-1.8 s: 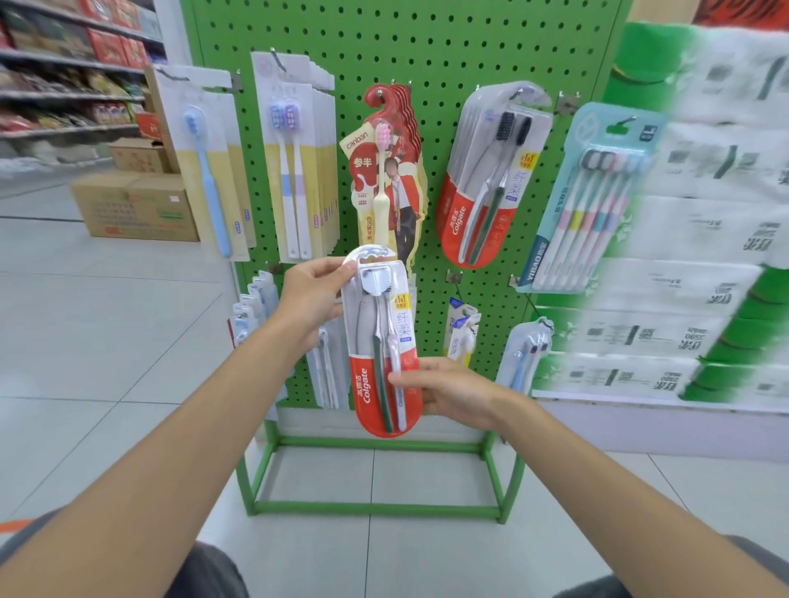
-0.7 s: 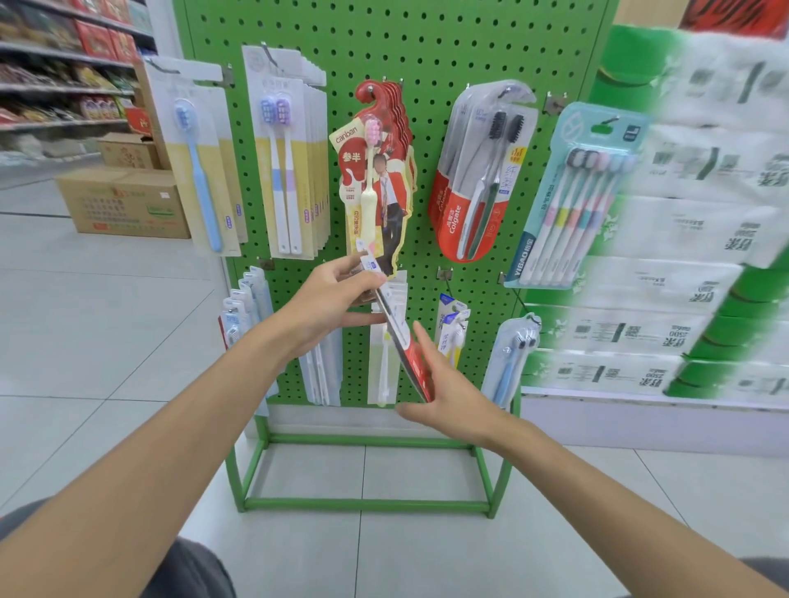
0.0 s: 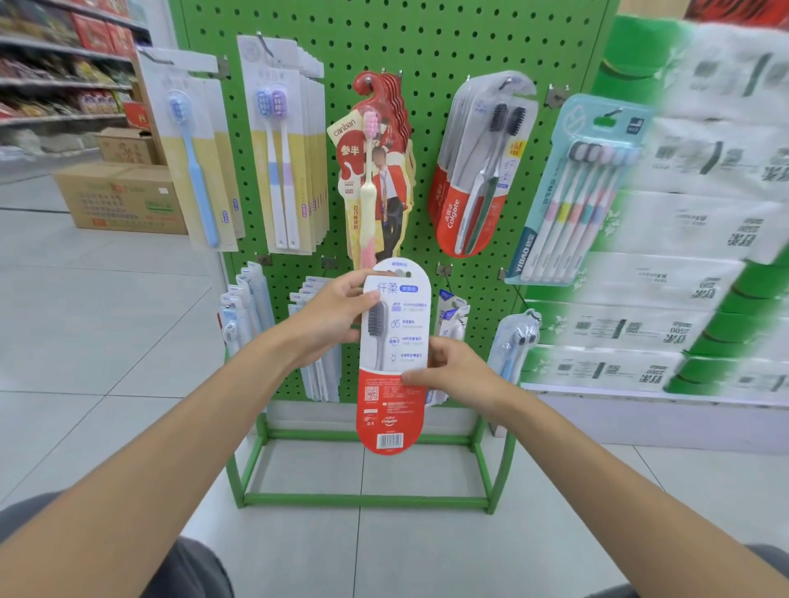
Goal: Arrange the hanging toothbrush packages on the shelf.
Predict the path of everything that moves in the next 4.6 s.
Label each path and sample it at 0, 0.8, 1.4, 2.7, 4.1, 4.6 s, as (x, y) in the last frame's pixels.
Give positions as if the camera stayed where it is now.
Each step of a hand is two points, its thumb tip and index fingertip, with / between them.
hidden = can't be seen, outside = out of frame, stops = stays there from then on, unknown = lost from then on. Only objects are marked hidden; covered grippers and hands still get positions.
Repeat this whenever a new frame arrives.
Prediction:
red and white Colgate toothbrush twin pack (green and white brushes): (393, 356) (395, 343) (395, 320) (448, 258) (433, 142) (437, 147)
left hand: (378, 294)/(398, 279) (362, 283)/(379, 271) (374, 268)/(374, 254) (425, 172)/(436, 177) (438, 60)/(439, 73) (447, 83)/(449, 89)
right hand: (403, 379)/(399, 356) (395, 317)/(396, 306) (389, 369)/(395, 304) (477, 232)/(466, 225) (494, 87)/(487, 109) (489, 80)/(486, 91)

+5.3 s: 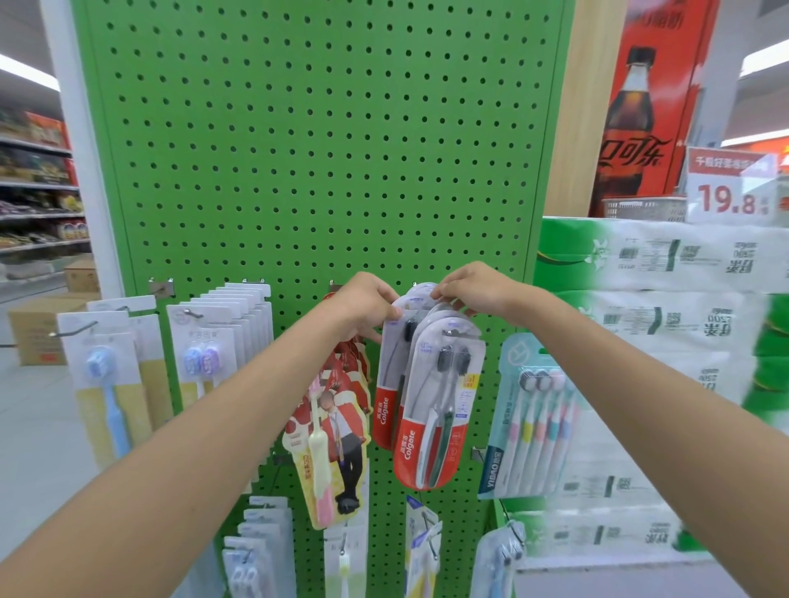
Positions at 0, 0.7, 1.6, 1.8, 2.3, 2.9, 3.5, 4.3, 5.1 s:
red and white Colgate toothbrush twin pack (green and white brushes): hidden hidden (384, 359) (385, 369) (381, 415) outside outside outside outside
left hand: (400, 315)/(403, 314) (405, 295)/(408, 294) (398, 310)/(395, 306) (394, 310)/(391, 309) (369, 337)/(365, 345) (366, 515)/(373, 507) (306, 564)/(318, 578) (336, 584)/(340, 577) outside
right hand: (442, 289)/(433, 302) (451, 296)/(446, 312) (447, 290)/(439, 299) (446, 289)/(435, 296) (441, 314)/(427, 307) (380, 504)/(378, 512) outside outside outside

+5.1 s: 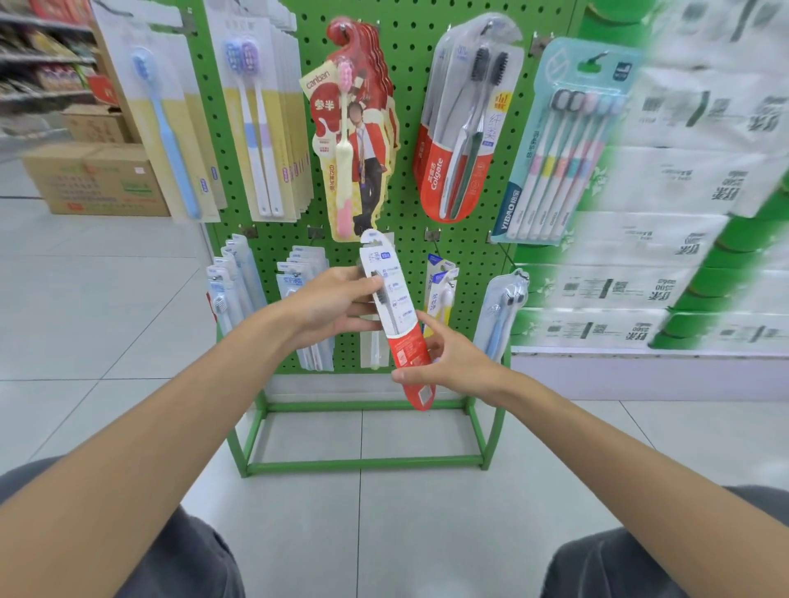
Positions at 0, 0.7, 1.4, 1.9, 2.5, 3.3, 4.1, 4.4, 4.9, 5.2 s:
red and white Colgate toothbrush twin pack (green and white brushes): (397, 321) (385, 316) (396, 354) (384, 362) (397, 350) (412, 269) (405, 100) (412, 99) stops
left hand: (381, 283)/(395, 286) (363, 273)/(380, 273) (391, 306)/(408, 309) (417, 331)/(413, 300) (406, 315)/(412, 298) (423, 193)/(426, 197) (401, 4)/(401, 19) (409, 19)/(412, 19) (418, 24)/(421, 22) (428, 35)/(432, 32)
right hand: (394, 376)/(411, 314) (402, 393)/(396, 382) (435, 301)/(433, 298) (407, 279)/(403, 269) (425, 270)/(427, 265) (459, 188)/(446, 175) outside (461, 26)/(455, 49) (458, 26)/(462, 53) (461, 23)/(463, 36)

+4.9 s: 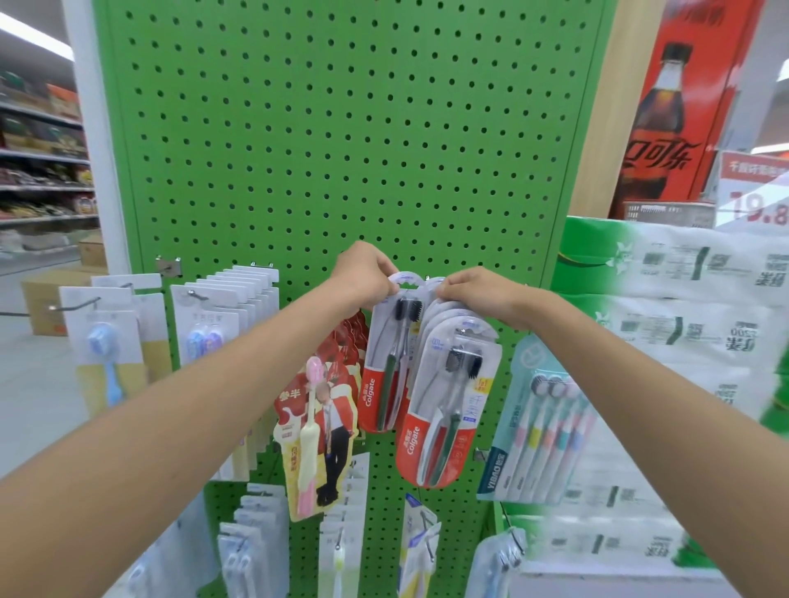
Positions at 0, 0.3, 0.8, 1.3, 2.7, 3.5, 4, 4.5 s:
red and white Colgate toothbrush twin pack (navy and white brushes): hidden hidden hidden (399, 361) (387, 386) (365, 538) outside outside
left hand: (396, 287)/(399, 282) (406, 294)/(410, 290) (422, 296)/(428, 293) (420, 286)/(425, 284) (385, 302)/(381, 303) (375, 420)/(380, 416) (330, 537)/(342, 541) (288, 527)/(288, 526)
right hand: (435, 292)/(439, 313) (438, 289)/(441, 296) (456, 286)/(447, 294) (462, 296)/(458, 304) (451, 271)/(438, 273) (381, 429)/(372, 431) (363, 520)/(355, 513) outside

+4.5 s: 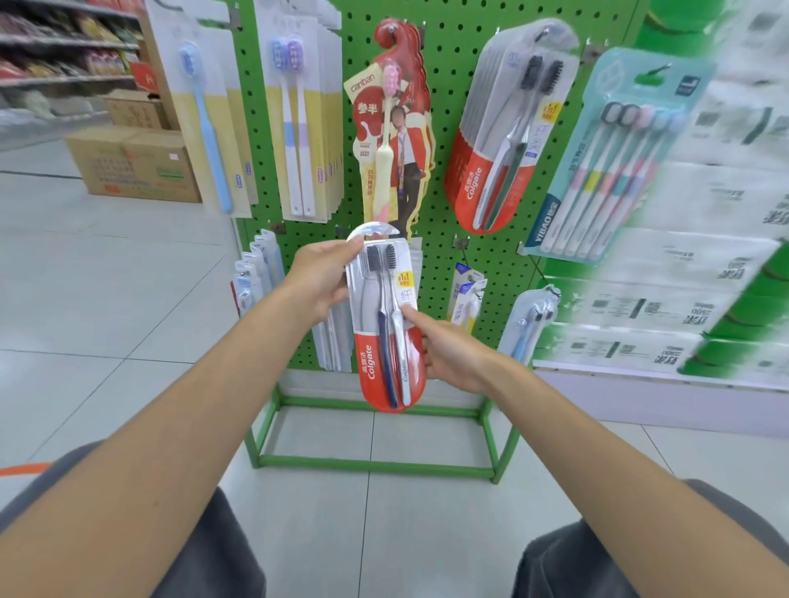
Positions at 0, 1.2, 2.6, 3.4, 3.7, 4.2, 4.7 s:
red and white Colgate toothbrush twin pack (navy and white brushes): (387, 318) (392, 316) (413, 345) (427, 344) (407, 348) (432, 296) (435, 140)
left hand: (367, 242)/(365, 248) (389, 293)/(377, 264) (404, 297)/(405, 288) (402, 281)/(399, 288) (402, 279)/(398, 285) (437, 217)/(435, 228) (441, 31)/(440, 46)
right hand: (399, 311)/(381, 333) (402, 409)/(417, 319) (413, 327)/(423, 284) (428, 324)/(422, 311) (431, 301)/(430, 298) (469, 232)/(479, 206) outside

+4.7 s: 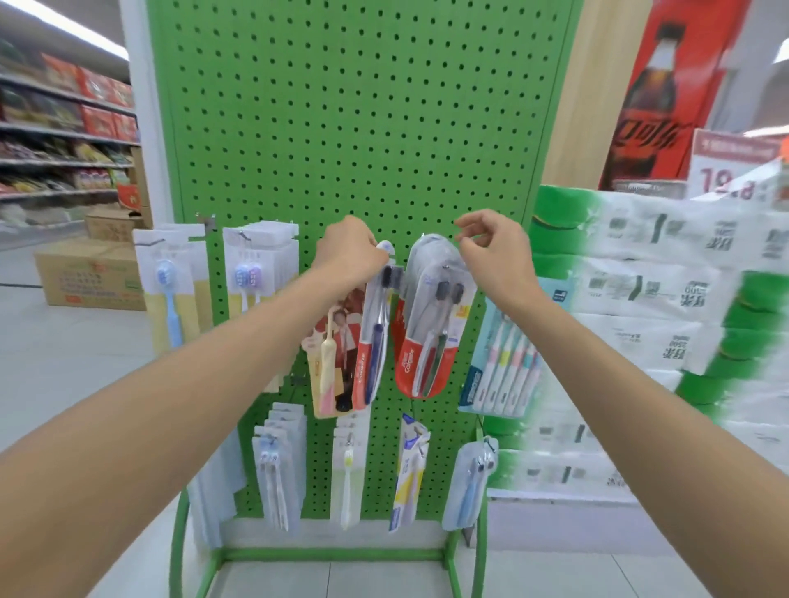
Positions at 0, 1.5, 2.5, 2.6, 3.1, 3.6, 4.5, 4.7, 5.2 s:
red and white Colgate toothbrush twin pack (navy and white brushes): (374, 327) (393, 297) (399, 307) hidden hidden hidden hidden hidden hidden
red and white Colgate toothbrush twin pack (white and green brushes): hidden hidden hidden hidden (396, 297) (397, 292) (368, 329) (362, 363) (343, 482)
left hand: (372, 257)/(373, 265) (403, 248)/(405, 244) (409, 244)/(410, 243) (415, 246)/(415, 247) (413, 241)/(410, 243) (398, 239)/(396, 239) (372, 256)/(377, 254) (372, 284)/(376, 287) (345, 406)/(354, 406)
right hand: (468, 241)/(455, 225) (440, 244)/(440, 255) (450, 247)/(448, 254) (450, 248)/(447, 255) (450, 249)/(448, 258) (446, 230)/(444, 234) (391, 255)/(385, 234) (371, 282)/(383, 261) (366, 397)/(360, 389)

